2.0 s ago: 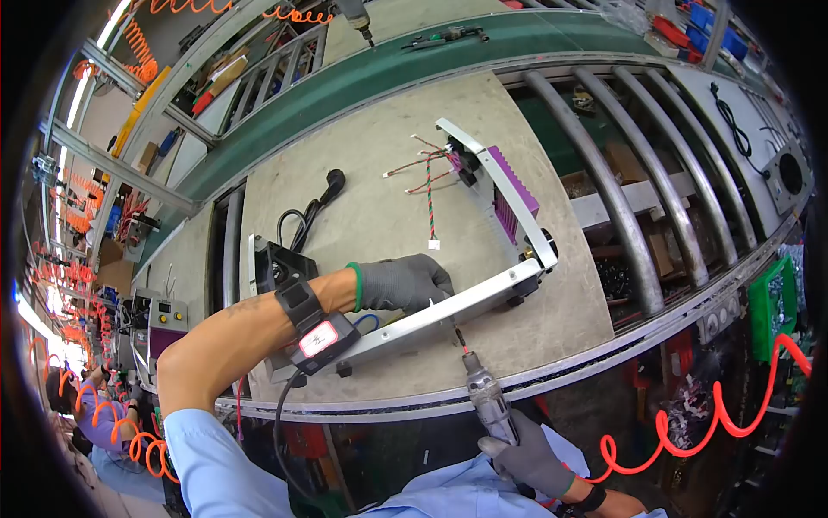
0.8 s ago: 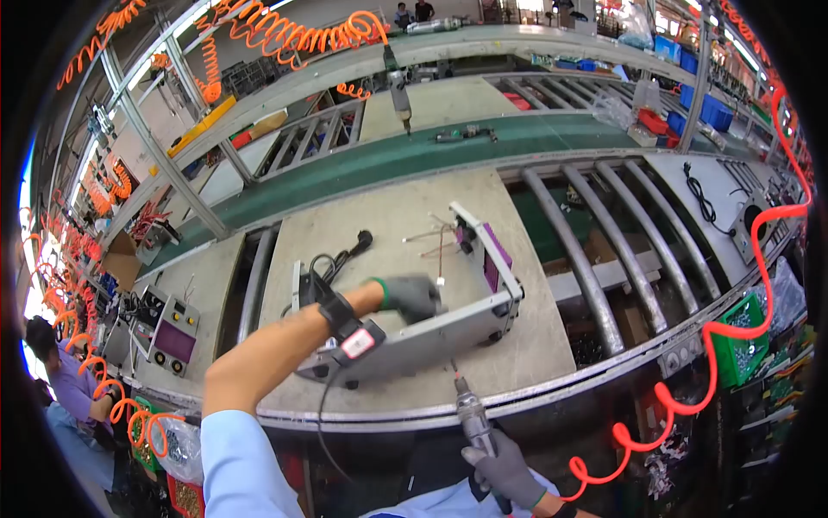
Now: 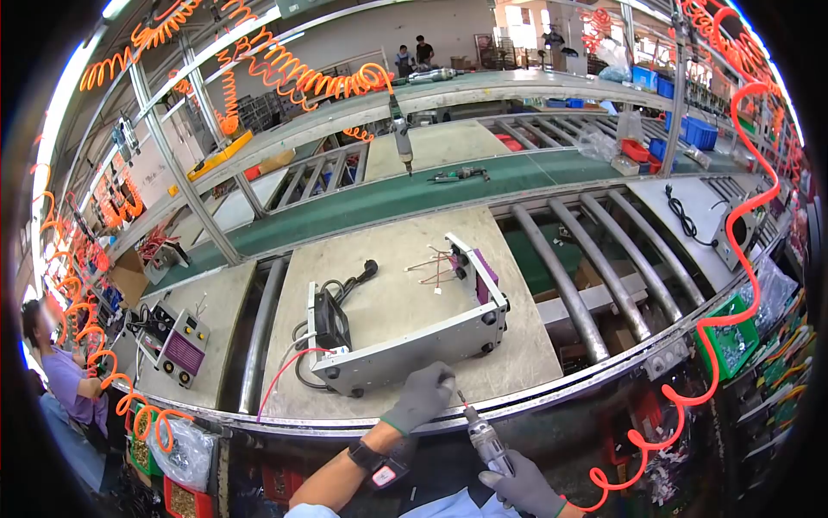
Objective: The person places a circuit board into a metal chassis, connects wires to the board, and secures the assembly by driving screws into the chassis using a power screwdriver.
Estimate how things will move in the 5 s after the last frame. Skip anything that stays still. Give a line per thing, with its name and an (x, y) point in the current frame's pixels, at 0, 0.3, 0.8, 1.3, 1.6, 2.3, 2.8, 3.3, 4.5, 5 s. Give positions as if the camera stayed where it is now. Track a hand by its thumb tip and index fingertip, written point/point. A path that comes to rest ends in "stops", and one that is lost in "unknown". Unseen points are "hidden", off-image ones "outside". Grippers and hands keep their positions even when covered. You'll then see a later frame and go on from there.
gray pneumatic screwdriver: (488, 444) (477, 448) (464, 451) (463, 449) (464, 439) (417, 432) (413, 432) (410, 432) (404, 432) (403, 433)
left hand: (451, 379)/(450, 373) (444, 386)/(445, 394) (429, 395)/(432, 403) (424, 401)/(429, 404) (411, 390)/(409, 384) (381, 324)/(380, 328) (389, 362)/(387, 365) (378, 365)/(377, 367) (386, 362)/(387, 364) (390, 364)/(388, 366)
right hand: (485, 476)/(491, 462) (476, 479)/(482, 462) (470, 484)/(475, 480) (462, 480)/(470, 471) (461, 468)/(469, 462) (412, 457)/(421, 455) (405, 456)/(412, 455) (404, 456)/(408, 458) (396, 457)/(403, 459) (394, 459)/(403, 457)

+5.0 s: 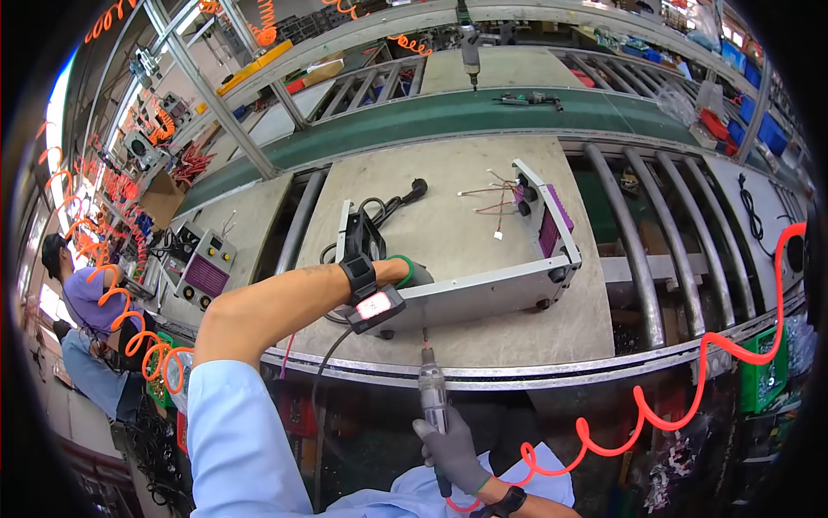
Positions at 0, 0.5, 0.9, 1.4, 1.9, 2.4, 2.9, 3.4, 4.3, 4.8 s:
right hand: (417, 423)/(427, 419) (413, 427)/(422, 422) (426, 430)/(429, 426) (439, 425)/(437, 433) (422, 435)/(427, 434) (430, 426)/(431, 433) (439, 417)/(440, 433) (437, 419)/(441, 430) (440, 422)/(445, 432) (450, 415)/(438, 430)

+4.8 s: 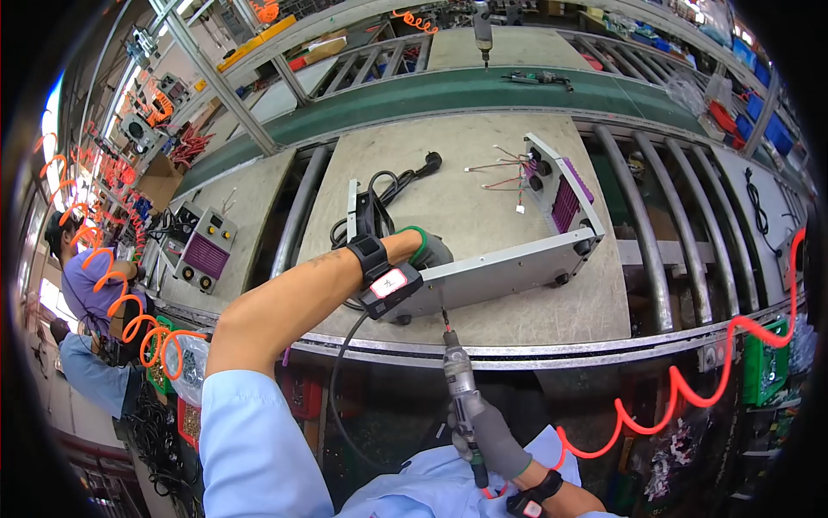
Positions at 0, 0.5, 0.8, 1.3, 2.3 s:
gray pneumatic screwdriver: (459, 374) (455, 376) (456, 377) (455, 377) (473, 390)
left hand: (443, 285)/(439, 288) (432, 286)/(434, 287) (436, 288)/(438, 292) (433, 286)/(436, 290) (457, 262)/(448, 263)
right hand: (467, 396)/(454, 412) (454, 399)/(451, 411) (476, 402)/(452, 413) (468, 402)/(452, 410) (470, 441)/(477, 421)

